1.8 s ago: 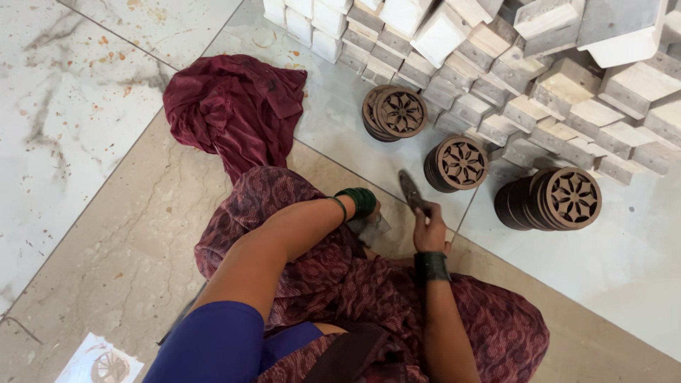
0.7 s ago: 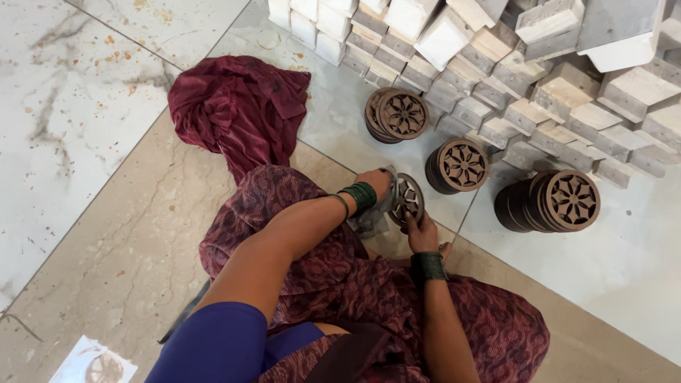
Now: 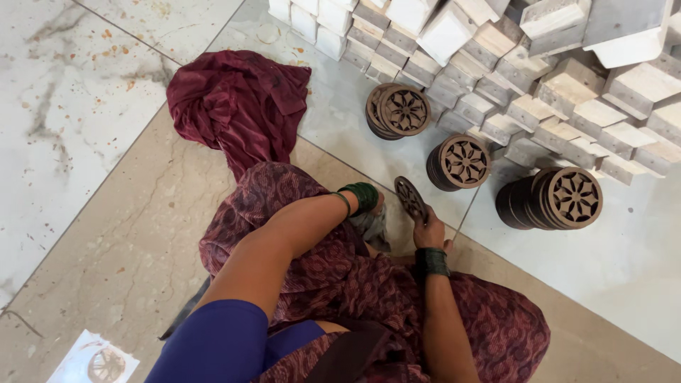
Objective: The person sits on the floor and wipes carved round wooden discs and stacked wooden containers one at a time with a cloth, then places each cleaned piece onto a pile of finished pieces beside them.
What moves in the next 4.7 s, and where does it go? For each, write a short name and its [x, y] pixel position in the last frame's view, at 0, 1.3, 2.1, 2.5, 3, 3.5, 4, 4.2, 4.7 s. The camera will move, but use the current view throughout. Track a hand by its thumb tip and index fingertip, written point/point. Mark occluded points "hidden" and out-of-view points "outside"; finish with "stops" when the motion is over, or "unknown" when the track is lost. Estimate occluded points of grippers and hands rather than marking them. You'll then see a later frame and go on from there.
carved round wooden disc: [411, 199] [405, 204] [403, 200] [403, 198] [404, 192] [423, 165] [407, 114] stops
left hand: [377, 215]/[363, 209] [414, 189]/[385, 195] [408, 176]/[384, 194] [378, 194]/[371, 195] [374, 194]/[369, 171] [378, 185]/[382, 163] [385, 183]/[386, 164] [388, 182]/[387, 164] [385, 185]/[382, 174]
right hand: [419, 209]/[427, 199] [400, 223]/[408, 197] [400, 220]/[409, 196] [394, 218]/[409, 197] [406, 209]/[413, 196] [426, 187]/[432, 174] [406, 142]/[409, 117] [404, 147]/[410, 117] [398, 147]/[412, 111]

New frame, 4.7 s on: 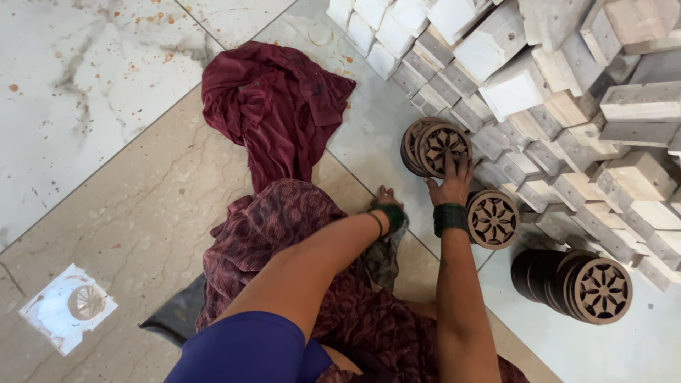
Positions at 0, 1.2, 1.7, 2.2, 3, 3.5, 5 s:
grey wiping cloth: [383, 253] [382, 246] [382, 246] [379, 241] [394, 237] [407, 210] [433, 194]
carved round wooden disc: [493, 219] [493, 219] [493, 219] [493, 219] [493, 219] [493, 219] [451, 207]
left hand: [400, 211]/[399, 198] [433, 151]/[417, 128] [439, 157]/[419, 123] [406, 198]/[396, 200] [414, 239]/[417, 217] [400, 208]/[407, 193] [421, 212]/[423, 198]
right hand: [423, 177]/[447, 145] [450, 155]/[464, 154] [454, 158]/[480, 160] [376, 239]/[380, 226] [426, 225]/[425, 215] [451, 216]/[474, 208] [460, 225]/[455, 214]

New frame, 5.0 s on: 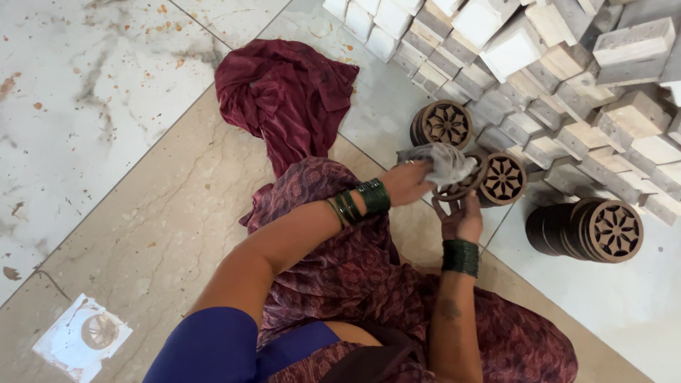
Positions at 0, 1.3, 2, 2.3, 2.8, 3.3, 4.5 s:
grey wiping cloth: [444, 165] [424, 144] [419, 161] [419, 165] [437, 183] [417, 177] [422, 203]
carved round wooden disc: [462, 176] [451, 194] [434, 208] [438, 208] [435, 205] [433, 194] [479, 195]
left hand: [433, 185]/[433, 172] [424, 152]/[418, 146] [425, 165]/[408, 163] [426, 168]/[411, 166] [440, 209]/[432, 197] [436, 163]/[434, 156] [445, 187]/[423, 193]
right hand: [471, 194]/[464, 185] [462, 214]/[461, 211] [435, 220]/[444, 217] [433, 221]/[447, 212] [435, 208]/[431, 203] [440, 209]/[439, 196] [496, 212]/[493, 190]

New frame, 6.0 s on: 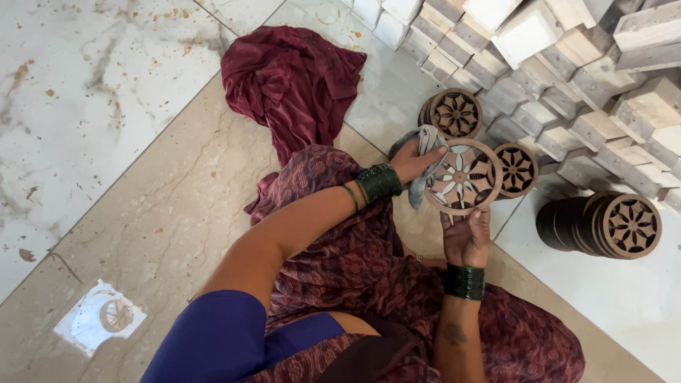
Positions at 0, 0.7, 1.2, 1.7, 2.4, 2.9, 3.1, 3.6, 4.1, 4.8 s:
grey wiping cloth: [422, 154] [401, 157] [433, 199] [436, 202] [439, 202] [437, 202] [440, 198] [420, 201] [421, 220] [409, 218]
carved round wooden disc: [462, 177] [502, 205] [480, 196] [464, 158] [456, 117] stops
left hand: [442, 150]/[442, 154] [415, 205]/[405, 199] [402, 217]/[402, 214] [408, 228]/[412, 222] [409, 225]/[405, 222] [409, 225]/[408, 220] [416, 216]/[415, 210] [430, 231]/[440, 213] [357, 271]/[380, 265] [309, 200]/[315, 168]
right hand: [476, 213]/[477, 203] [502, 222]/[510, 217] [479, 217]/[485, 210] [450, 183]/[459, 176] [450, 144]/[451, 136] [453, 152]/[461, 133] [454, 186]/[464, 163] [419, 222]/[436, 199] [439, 240]/[434, 216] [414, 236]/[416, 217]

